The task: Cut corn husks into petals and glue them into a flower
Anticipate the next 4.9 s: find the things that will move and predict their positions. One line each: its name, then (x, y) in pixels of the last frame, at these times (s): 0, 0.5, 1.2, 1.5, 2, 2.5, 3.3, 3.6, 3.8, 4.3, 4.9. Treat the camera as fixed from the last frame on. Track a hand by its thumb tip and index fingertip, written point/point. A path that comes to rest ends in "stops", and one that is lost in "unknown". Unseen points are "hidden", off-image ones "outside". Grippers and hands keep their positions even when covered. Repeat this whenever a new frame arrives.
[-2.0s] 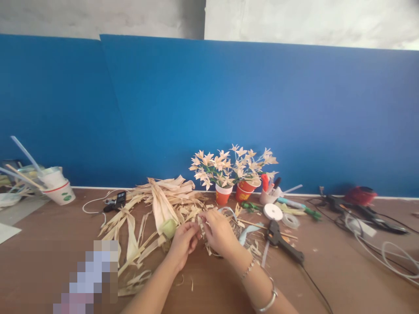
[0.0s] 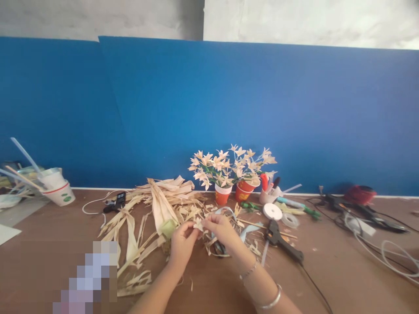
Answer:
small corn husk flower: (198, 224) (198, 225) (200, 225) (194, 221) (191, 218) (190, 217) (192, 219) (193, 219) (193, 219) (204, 229) (205, 230)
black-handled scissors: (218, 245) (218, 245) (218, 245) (218, 245) (219, 238) (242, 235) (213, 239) (213, 238) (213, 239) (217, 248) (220, 256)
left hand: (201, 229)/(199, 227) (201, 228)/(199, 228) (200, 227)/(196, 226) (196, 223)/(194, 225) (194, 221)/(191, 224) (194, 220)/(192, 220) (198, 223)/(195, 224) (197, 223)/(195, 224) (197, 223)/(194, 225) (204, 232)/(202, 232) (201, 233)/(203, 234)
right hand: (201, 221)/(205, 227) (201, 223)/(206, 227) (207, 215)/(208, 221) (229, 224)/(227, 228) (228, 241)/(224, 232) (254, 240)/(242, 234) (224, 244)/(215, 243) (223, 243)/(215, 244) (225, 244)/(217, 247) (226, 262)/(222, 252) (211, 234)/(212, 235)

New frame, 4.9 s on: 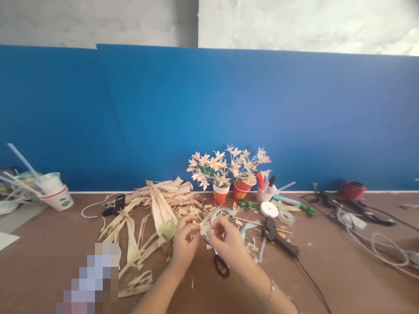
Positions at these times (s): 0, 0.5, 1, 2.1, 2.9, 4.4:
right hand: (209, 232)/(211, 233) (209, 233)/(206, 237) (207, 227)/(207, 233) (207, 228)/(205, 225) (207, 233)/(211, 236) (208, 233)/(210, 236)

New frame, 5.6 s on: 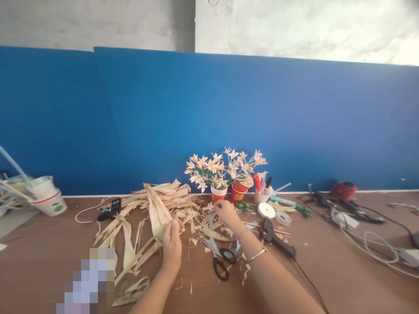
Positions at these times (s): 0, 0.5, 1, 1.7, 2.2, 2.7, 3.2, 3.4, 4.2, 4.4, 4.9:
black-handled scissors: (219, 256) (219, 256) (218, 258) (229, 255) (227, 240) (205, 230) (205, 229) (205, 232) (218, 223) (214, 227) (214, 229)
pale corn husk piece: hidden hidden hidden (202, 221) (191, 224) (195, 227) (193, 225) (196, 227) (202, 230) (201, 230) (197, 229)
left hand: (176, 221)/(182, 230) (179, 220)/(178, 223) (182, 215)/(182, 215) (209, 222)/(211, 227) (195, 221)/(191, 226) (202, 227)/(193, 234) (200, 227)/(194, 229) (200, 224)/(193, 230) (201, 221)/(199, 229) (200, 221)/(198, 230) (203, 226)/(200, 232)
right hand: (217, 206)/(213, 208) (209, 215)/(205, 214) (225, 264)/(220, 252) (235, 262)/(225, 251) (220, 245)/(221, 239) (204, 234)/(203, 226) (208, 241)/(202, 226) (209, 241)/(202, 227) (208, 224)/(213, 218) (203, 232)/(209, 222) (202, 231)/(209, 225)

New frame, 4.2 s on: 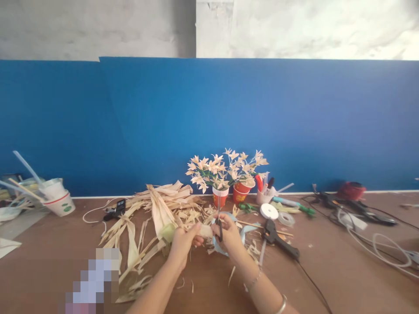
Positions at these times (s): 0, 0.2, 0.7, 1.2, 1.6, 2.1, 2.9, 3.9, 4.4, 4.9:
black-handled scissors: (219, 223) (215, 227) (215, 229) (214, 229) (204, 239) (203, 242) (204, 240) (203, 244) (203, 248) (204, 250)
pale corn husk piece: (204, 230) (203, 231) (199, 229) (195, 226) (188, 222) (189, 221) (188, 220) (187, 227) (187, 232) (186, 234)
left hand: (202, 222)/(200, 229) (202, 222)/(200, 230) (204, 226)/(202, 232) (198, 221)/(196, 227) (190, 216)/(187, 225) (190, 217)/(188, 226) (191, 216)/(188, 223) (187, 211)/(187, 232) (187, 213)/(193, 226) (189, 214)/(193, 231)
right hand: (210, 225)/(215, 219) (205, 233)/(211, 223) (203, 231)/(211, 225) (203, 230)/(209, 226) (196, 242)/(196, 244) (194, 243)/(196, 245) (196, 242)/(197, 245) (197, 250)/(199, 252) (198, 255)/(200, 259) (200, 260)/(201, 263)

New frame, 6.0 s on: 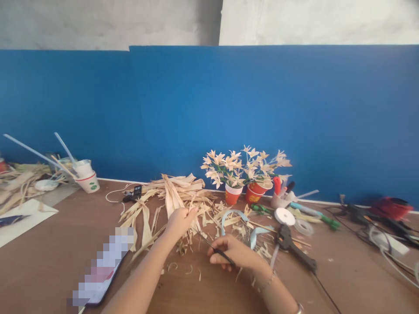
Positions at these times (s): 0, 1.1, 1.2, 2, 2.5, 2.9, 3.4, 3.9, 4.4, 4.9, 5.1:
black-handled scissors: (214, 249) (215, 244) (215, 244) (218, 239) (218, 239) (219, 239) (229, 240) (229, 243) (230, 244) (230, 225) (223, 225)
pale corn husk piece: (195, 222) (195, 218) (195, 218) (199, 215) (200, 214) (200, 215) (201, 221) (203, 224) (204, 225) (205, 222) (211, 227)
left hand: (198, 207)/(188, 222) (197, 204)/(197, 218) (197, 203)/(199, 216) (198, 202)/(200, 208) (198, 204)/(201, 208) (199, 204)/(202, 209) (203, 209)/(201, 216) (206, 214)/(203, 223) (207, 216)/(201, 225) (206, 211)/(198, 224) (214, 219)/(208, 231)
right hand: (209, 262)/(210, 260) (211, 255)/(212, 257) (211, 255)/(212, 256) (211, 246)/(212, 248) (211, 245)/(212, 247) (212, 249)/(214, 248) (225, 252)/(223, 251) (226, 254)/(224, 255) (226, 255)/(224, 256) (222, 237)/(222, 230) (211, 235)/(216, 225)

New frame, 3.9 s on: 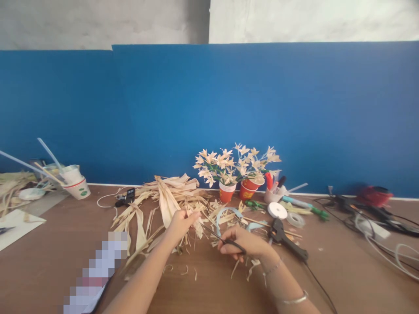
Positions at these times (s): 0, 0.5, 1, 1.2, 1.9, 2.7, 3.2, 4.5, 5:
black-handled scissors: (224, 241) (224, 241) (224, 223) (217, 223) (222, 221) (202, 240) (203, 235) stops
pale corn husk piece: (198, 223) (198, 224) (199, 222) (205, 226) (206, 223) (185, 211) hidden (192, 216) (193, 217)
left hand: (200, 213)/(198, 222) (201, 215)/(195, 225) (200, 211)/(193, 224) (208, 218)/(202, 230) (209, 218)/(205, 227) (187, 207)/(185, 214) unknown
right hand: (221, 252)/(219, 253) (220, 252)/(219, 253) (216, 235)/(216, 228) (205, 234)/(210, 223) (209, 226)/(214, 219) (194, 248)/(196, 242) (194, 242)/(197, 239) (192, 244)/(195, 245) (192, 241)/(195, 243)

